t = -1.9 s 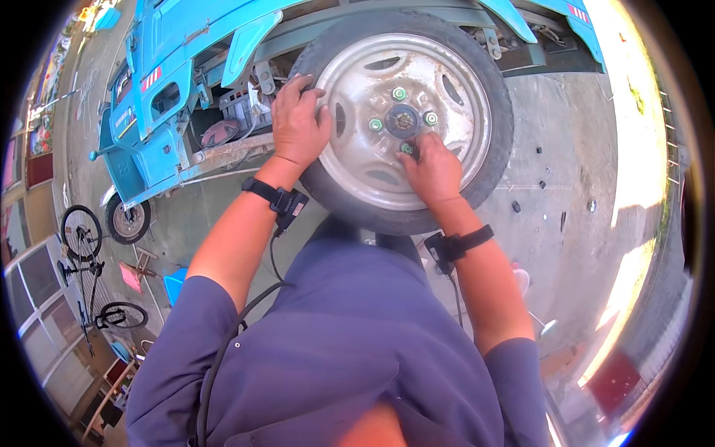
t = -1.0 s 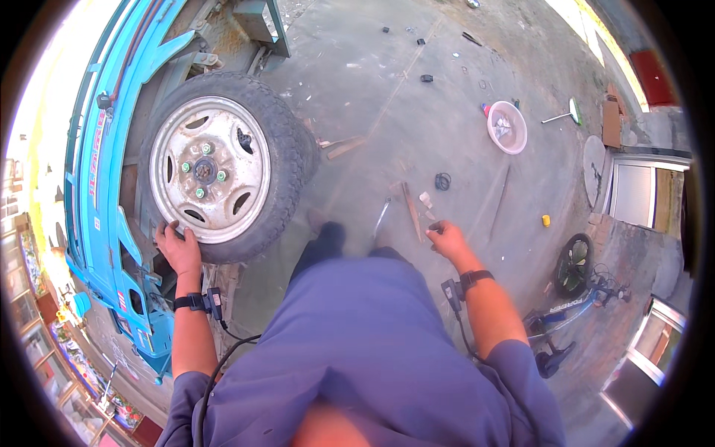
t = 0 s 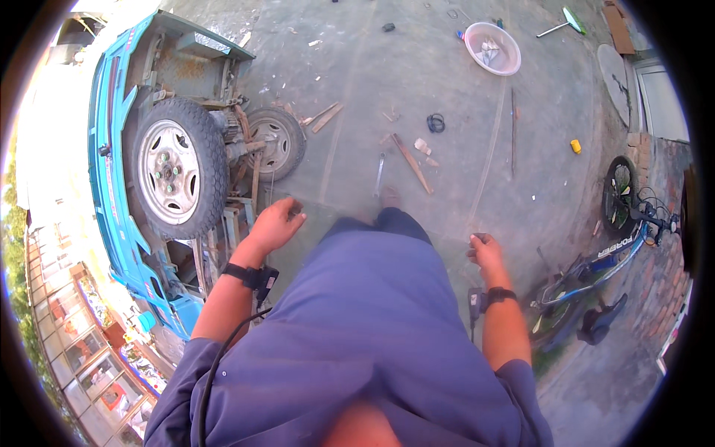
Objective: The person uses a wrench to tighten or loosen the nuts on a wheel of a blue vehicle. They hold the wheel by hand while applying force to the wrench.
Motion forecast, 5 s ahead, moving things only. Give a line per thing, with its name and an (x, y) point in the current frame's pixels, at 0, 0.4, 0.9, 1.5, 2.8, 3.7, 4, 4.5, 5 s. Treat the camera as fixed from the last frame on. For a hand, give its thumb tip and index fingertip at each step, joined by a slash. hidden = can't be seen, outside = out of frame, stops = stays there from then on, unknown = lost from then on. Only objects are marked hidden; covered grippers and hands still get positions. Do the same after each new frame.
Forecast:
silver combination wrench: (379, 175) (379, 175) (379, 175) (379, 175) (382, 179) (389, 179) (383, 190) (289, 265) (255, 257)
left hand: (303, 217)/(297, 210) (303, 259)/(298, 253) (337, 281)/(333, 279) (391, 183)/(385, 178) (385, 172)/(382, 167) (393, 179)/(391, 178) (373, 195)/(370, 192) (271, 297)/(271, 282) (268, 291)/(275, 292)
right hand: (472, 236)/(472, 237) (474, 205)/(476, 204) (434, 199)/(437, 196) (438, 169)/(437, 170) (431, 139)/(429, 142) (426, 169)/(427, 174) (421, 176)/(424, 186) (305, 193)/(306, 204) (224, 197)/(233, 191)

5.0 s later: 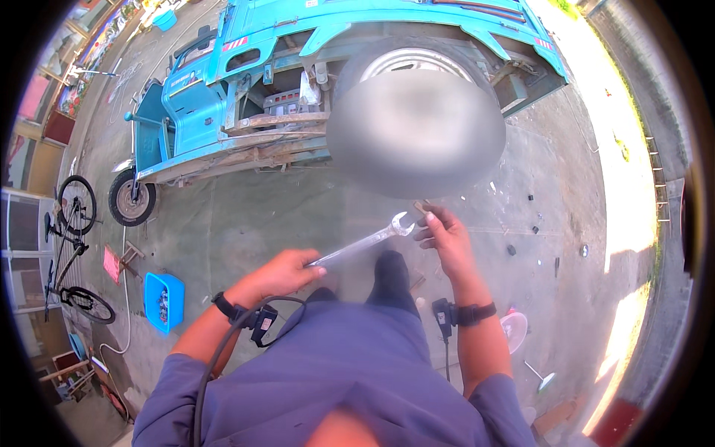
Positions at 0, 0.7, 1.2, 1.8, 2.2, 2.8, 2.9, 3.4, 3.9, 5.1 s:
silver combination wrench: (357, 246) (419, 157) (428, 160) (418, 162) (420, 144) (403, 99) (402, 91) (397, 94) (366, 87) (344, 105)
green lug nut: hidden (425, 122) (425, 122) (425, 125) (437, 113) (439, 107) (438, 102) (436, 95) (411, 91) (396, 113)
left hand: (324, 272)/(318, 274) (408, 194)/(408, 199) (429, 198)/(431, 207) (408, 197)/(410, 208) (405, 178)/(404, 187) (373, 102)/(364, 104) (371, 88)/(362, 89) (365, 97)/(357, 100) (330, 76)/(322, 83) (304, 83)/(295, 90)
right hand: (431, 214)/(424, 210) (480, 139)/(491, 144) (482, 141)/(491, 147) (484, 132)/(495, 138) (480, 96)/(495, 98) (484, 124)/(493, 122) (482, 104)/(490, 100) (478, 151)/(491, 160) (469, 70)/(484, 68) (481, 123)/(506, 111)

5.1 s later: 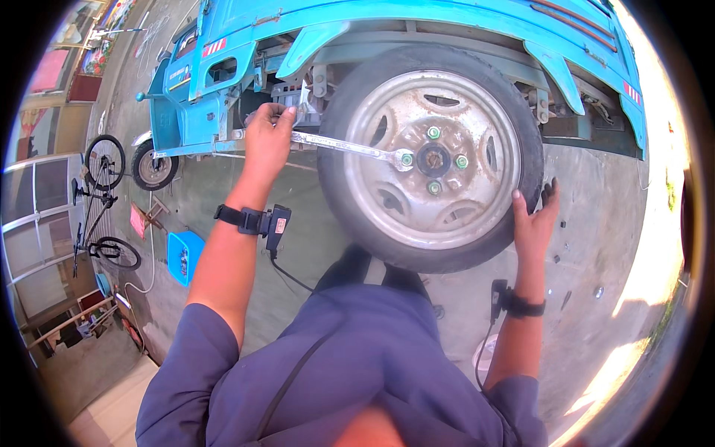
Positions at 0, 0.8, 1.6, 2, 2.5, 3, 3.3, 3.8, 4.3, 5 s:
silver combination wrench: (338, 145) (371, 165) (374, 171) (393, 205) (384, 248) (396, 234) (401, 229) (409, 224) (365, 203) (386, 229)
green lug nut: (407, 160) (439, 186) (447, 189) (458, 189) (425, 187) (425, 187) (411, 174) (411, 164) (418, 175) (415, 165)
left hand: (292, 110)/(285, 114) (330, 120)/(323, 121) (332, 129)/(325, 127) (361, 224)/(352, 221) (360, 278)/(361, 280) (383, 272)/(387, 272) (396, 269)/(400, 269) (414, 257)/(414, 261) (342, 224)/(336, 231) (377, 262)/(378, 266)
right hand: (516, 193)/(556, 181) (501, 89)/(520, 74) (519, 203)/(536, 195) (530, 166)/(541, 152) (493, 236)/(515, 230) (524, 184)/(542, 186) (516, 201)/(534, 206) (511, 212)/(527, 216) (530, 183)/(544, 178) (520, 203)/(538, 203)

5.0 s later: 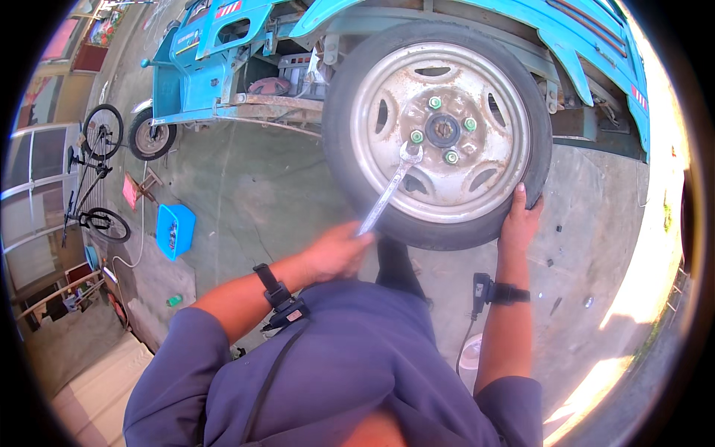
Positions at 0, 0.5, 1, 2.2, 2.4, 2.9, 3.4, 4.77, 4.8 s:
silver combination wrench: (383, 201) (384, 190) (379, 197) (382, 219) (393, 215) (386, 197) (381, 107) (474, 202) (468, 206)
green lug nut: (417, 136) (416, 133) (419, 146) (440, 157) stops
left hand: (372, 235)/(373, 241) (377, 218)/(376, 227) (365, 229)/(366, 231) (357, 252)/(349, 261) (374, 247)/(368, 256) (358, 221)/(359, 225) (363, 45)/(352, 54) (522, 283)/(524, 276) (506, 296)/(509, 290)
right hand: (521, 185)/(538, 190) (517, 191)/(533, 193) (532, 175)/(545, 175) (544, 141)/(553, 149) (528, 148)/(547, 155) (525, 166)/(547, 176) (525, 158)/(547, 166) (521, 143)/(546, 145) (521, 144)/(547, 146)

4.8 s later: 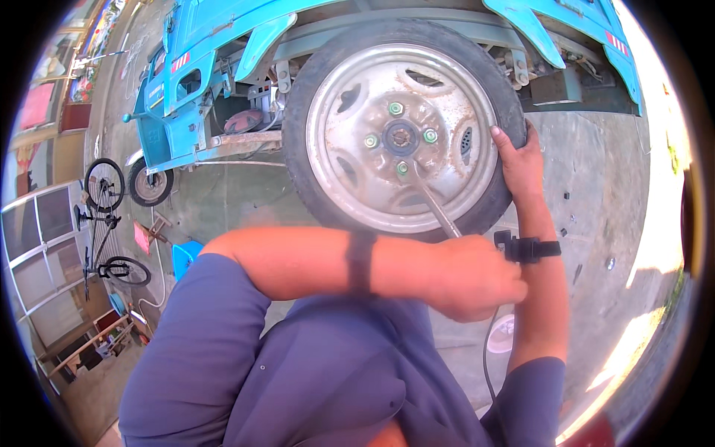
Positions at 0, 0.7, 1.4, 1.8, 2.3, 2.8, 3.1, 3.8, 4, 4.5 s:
silver combination wrench: (439, 212) (346, 209) (326, 130) (345, 119) (422, 89) (443, 106) (404, 158) (339, 245) (349, 246) (371, 212)
silver wheel with black tire: (400, 137) (406, 131) (401, 135) (402, 139) (404, 140) (404, 139) (397, 136) (402, 130) (407, 125) (421, 118)
green lug nut: (402, 168) (402, 161) (396, 164) (405, 168) (408, 172) (407, 168) (401, 165) (389, 158) stops
left hand: (492, 300)/(495, 293) (314, 257)/(318, 246) (259, 56)/(268, 63) (278, 33)/(295, 43) (483, 10)/(473, 23) (524, 65)/(511, 61) (443, 95)/(444, 80) (311, 285)/(323, 269) (328, 281)/(337, 274) (358, 247)/(361, 247)
right hand: (492, 129)/(526, 122) (497, 139)/(530, 137) (494, 149)/(526, 149) (496, 132)/(530, 126) (499, 121)/(525, 118) (501, 114)/(524, 110) (496, 109)/(523, 104) (500, 146)/(524, 144) (491, 179)/(512, 180) (499, 155)/(528, 164)

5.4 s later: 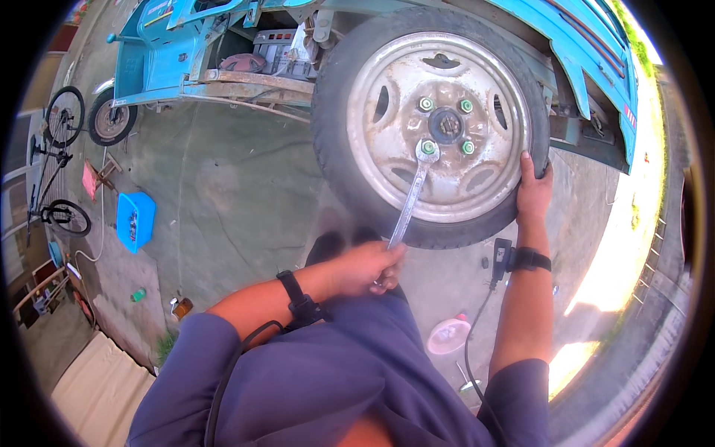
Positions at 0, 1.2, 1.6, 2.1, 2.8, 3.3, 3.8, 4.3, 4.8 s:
silver combination wrench: (409, 207) (420, 205) (433, 208) (421, 207) (444, 229) (424, 217) (449, 215) (456, 210) (453, 209)
silver wheel with black tire: (446, 125) (444, 113) (467, 117) (472, 123) (453, 117) (451, 115) (449, 116) (449, 117) (471, 122)
green lug nut: (428, 146) (430, 137) (454, 144) (456, 149) (446, 146) (446, 146) (442, 146) (443, 148) (456, 150)
left hand: (404, 246)/(394, 264) (418, 237)/(419, 255) (432, 241)/(422, 265) (412, 239)/(405, 264) (418, 268)/(417, 276) (421, 263)/(423, 266) (467, 258)/(468, 261) (477, 245)/(482, 257) (465, 239)/(458, 269)
right hand: (525, 153)/(543, 158) (496, 188)/(515, 198) (510, 181)/(526, 195) (513, 183)/(530, 192) (513, 172)/(538, 182) (512, 170)/(539, 180) (512, 171)/(540, 182) (511, 171)/(541, 179) (515, 183)/(531, 188)

